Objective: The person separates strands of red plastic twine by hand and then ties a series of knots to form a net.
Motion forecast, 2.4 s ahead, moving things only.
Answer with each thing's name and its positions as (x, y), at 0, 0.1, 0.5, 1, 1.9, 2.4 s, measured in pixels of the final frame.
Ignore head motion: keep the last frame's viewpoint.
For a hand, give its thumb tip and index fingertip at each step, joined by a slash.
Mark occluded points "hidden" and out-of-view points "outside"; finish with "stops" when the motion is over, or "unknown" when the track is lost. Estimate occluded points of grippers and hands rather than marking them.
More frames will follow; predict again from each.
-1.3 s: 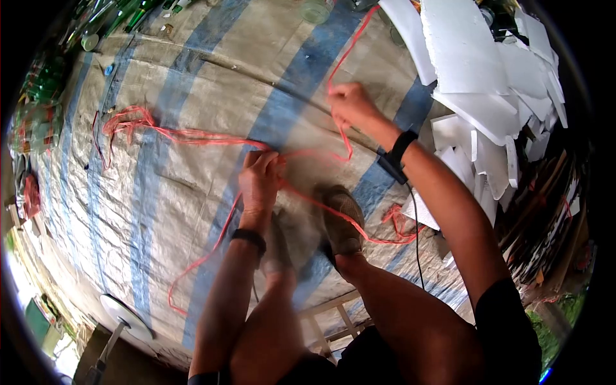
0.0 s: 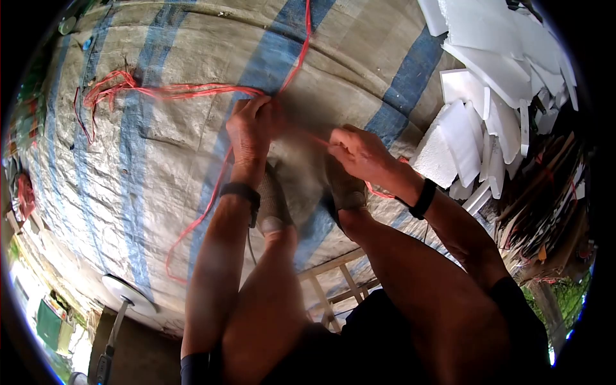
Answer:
red plastic twine bundle: (269, 101) (272, 102) (275, 105) (280, 110) (278, 107) (275, 107)
right hand: (334, 146)/(337, 141) (343, 147)/(348, 144) (392, 179)/(393, 181) (409, 168)/(402, 169) (408, 154)/(399, 162) (410, 169)/(405, 180)

